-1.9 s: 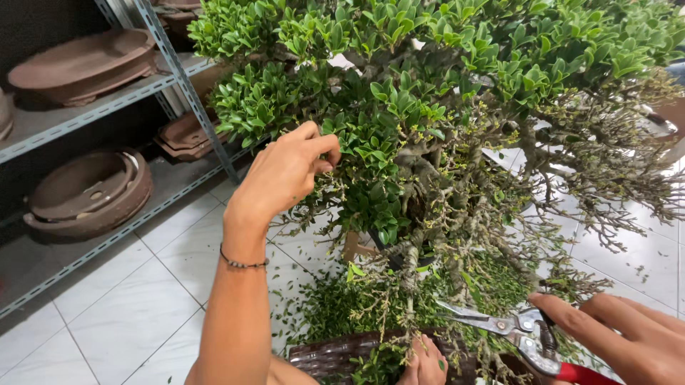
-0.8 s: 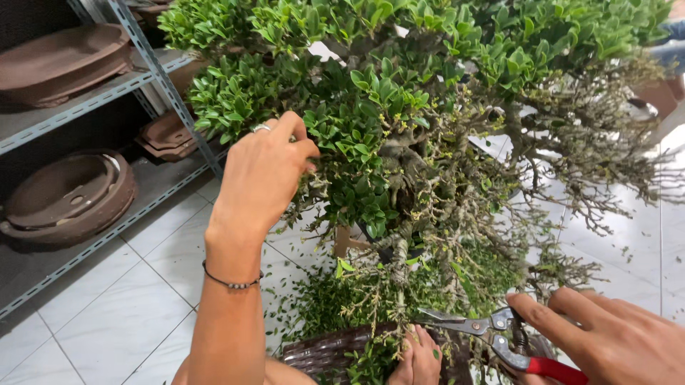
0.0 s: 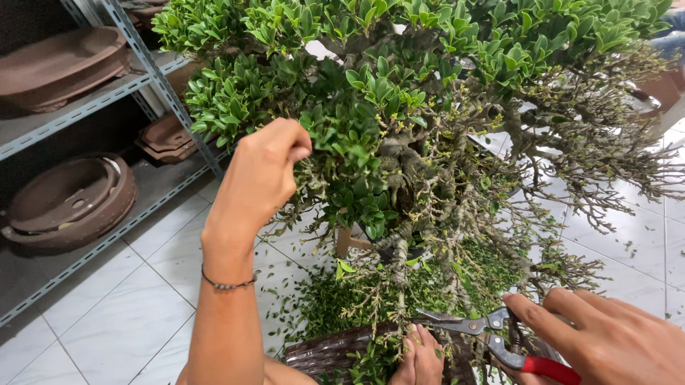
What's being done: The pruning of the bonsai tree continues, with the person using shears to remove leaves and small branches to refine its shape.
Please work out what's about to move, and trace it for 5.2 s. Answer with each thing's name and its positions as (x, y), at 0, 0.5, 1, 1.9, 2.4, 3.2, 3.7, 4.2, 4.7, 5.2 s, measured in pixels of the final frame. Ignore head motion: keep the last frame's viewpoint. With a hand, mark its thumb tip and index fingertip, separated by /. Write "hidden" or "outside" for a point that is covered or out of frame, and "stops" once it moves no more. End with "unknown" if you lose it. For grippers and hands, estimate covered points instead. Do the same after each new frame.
red-handled pruning shears: (496, 333) (493, 336) (490, 331) (481, 332) (478, 327) (484, 325) (482, 310) (414, 186) (389, 167) (375, 173)
left hand: (294, 156)/(304, 160) (322, 171)/(327, 155) (321, 160)/(322, 154) (310, 162)/(325, 161) (314, 162)/(328, 158) (331, 172)/(321, 162) (321, 166)/(319, 163) (281, 155)/(277, 156) (265, 153)/(260, 151) (256, 155)/(250, 157)
right hand: (522, 376)/(510, 297) (517, 378)/(506, 301) (511, 368)/(505, 304) (498, 375)/(495, 308) (502, 365)/(496, 305) (504, 363)/(501, 307) (505, 351)/(497, 286) (420, 229)/(446, 170) (389, 201)/(441, 175) (375, 205)/(438, 208)

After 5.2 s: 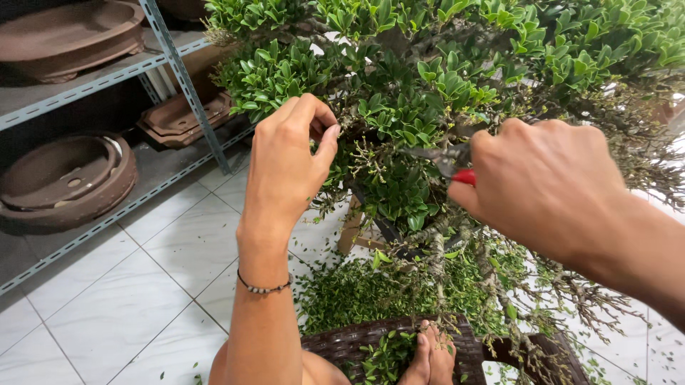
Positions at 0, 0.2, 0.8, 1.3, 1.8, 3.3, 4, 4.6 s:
red-handled pruning shears: (452, 161) (446, 156) (432, 151) (440, 145) (433, 139) outside (598, 179) (581, 191)
left hand: (335, 136)/(331, 136) (337, 137)/(332, 136) (334, 139)/(331, 139) (316, 143)/(313, 145) (313, 146)/(311, 147) (279, 205)/(296, 169) (435, 203)/(408, 196) (432, 179)/(430, 185)
right hand: (447, 193)/(518, 198) (455, 173)/(517, 198) (437, 170)/(490, 188) (435, 175)/(494, 164) (438, 155)/(482, 172) (679, 177)/outside (593, 212)/(612, 171) (583, 223)/(598, 178)

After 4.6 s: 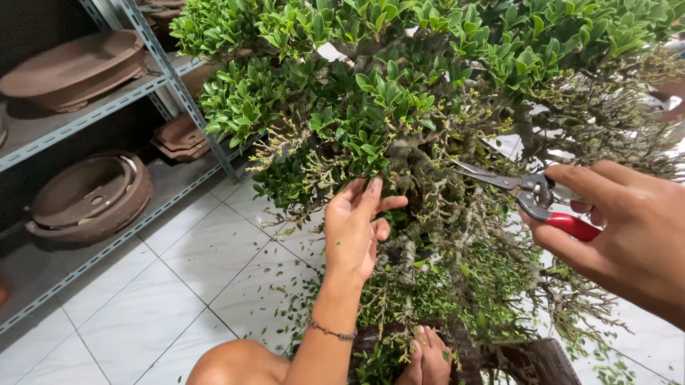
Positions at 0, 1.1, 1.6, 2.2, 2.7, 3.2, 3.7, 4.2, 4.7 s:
red-handled pruning shears: (532, 194) (511, 211) (490, 278) (494, 272) (497, 269) (496, 268) (496, 271) (520, 256) (536, 250)
left hand: (381, 188)/(381, 194) (256, 261)/(257, 314) (357, 188)/(361, 183) (366, 174)/(364, 173) (353, 199)/(354, 199) (367, 185)/(356, 180) (369, 175)/(356, 170) (374, 188)/(369, 185) (384, 193)/(382, 184)
right hand: (533, 228)/(551, 178) (508, 245)/(524, 200) (477, 305)/(473, 277) (482, 298)/(482, 263) (482, 294)/(479, 261) (480, 295)/(480, 259) (484, 298)/(480, 262) (507, 284)/(501, 255) (520, 278)/(518, 242)

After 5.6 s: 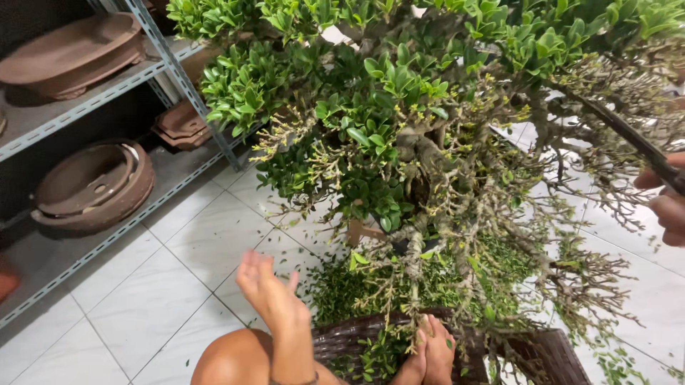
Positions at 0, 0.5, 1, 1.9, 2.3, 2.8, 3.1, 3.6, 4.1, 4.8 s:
red-handled pruning shears: (655, 158) (668, 161) (666, 134) (479, 181) (457, 168) (448, 166) (466, 163) (456, 166) (473, 170) (481, 162)
potted bonsai tree: (418, 147) (418, 147) (428, 143) (404, 126) stops
left hand: (277, 268)/(258, 260) (392, 266)/(393, 252) (380, 276)/(388, 263) (328, 236)/(339, 223) (364, 153)/(362, 133) (359, 146)/(364, 130) (354, 138)/(359, 126) (354, 140)/(358, 125) (368, 148)/(361, 141) (288, 121)/(281, 127)
right hand: (654, 202)/(641, 189) (417, 323)/(424, 302) (405, 327)/(408, 311) (485, 220)/(508, 168) (463, 208)/(485, 155) (450, 205)/(477, 162) (466, 204)/(494, 153) (457, 205)/(486, 157) (475, 211)/(502, 161) (476, 206)/(510, 156)

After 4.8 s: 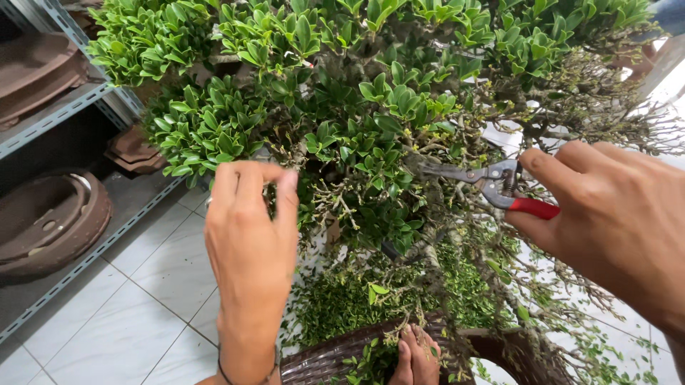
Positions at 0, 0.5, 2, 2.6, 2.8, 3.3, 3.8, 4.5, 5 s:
red-handled pruning shears: (498, 183) (474, 193) (464, 194) (454, 191) (453, 189) (464, 189) (456, 189) (501, 189) (474, 187)
left hand: (292, 181)/(282, 188) (388, 204)/(383, 188) (380, 206)/(380, 199) (379, 206)/(378, 199) (379, 206)/(379, 200) (380, 202)/(375, 192) (379, 204)/(376, 198) (384, 209)/(383, 201) (379, 208)/(385, 200)
right hand: (503, 229)/(527, 173) (487, 229)/(501, 179) (486, 217)/(496, 164) (471, 212)/(487, 164) (470, 211)/(485, 168) (489, 210)/(500, 164) (471, 213)/(486, 179) (519, 232)/(532, 171) (500, 203)/(508, 168)

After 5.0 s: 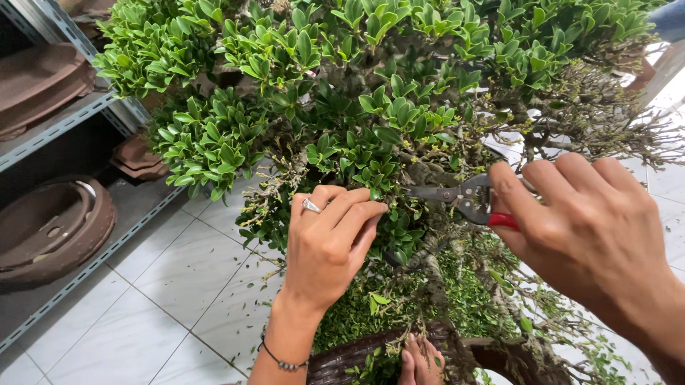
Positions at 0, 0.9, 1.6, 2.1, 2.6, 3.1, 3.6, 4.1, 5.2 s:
red-handled pruning shears: (473, 199) (486, 191) (506, 205) (521, 211) (502, 240) (484, 245) (458, 224) (444, 226) (454, 224)
left hand: (378, 220)/(383, 213) (401, 215)/(403, 216) (308, 217)/(322, 199) (396, 190)/(385, 211) (371, 308)/(335, 294) (376, 254)/(355, 254) (370, 207)/(370, 187) (361, 206)/(373, 176) (366, 189)/(363, 173)
right hand: (499, 215)/(506, 181) (506, 221)/(509, 175) (521, 242)/(526, 186) (534, 245)/(542, 193) (521, 273)/(522, 218) (501, 279)/(496, 227) (473, 262)/(493, 213) (447, 261)/(496, 241) (464, 262)/(497, 218)

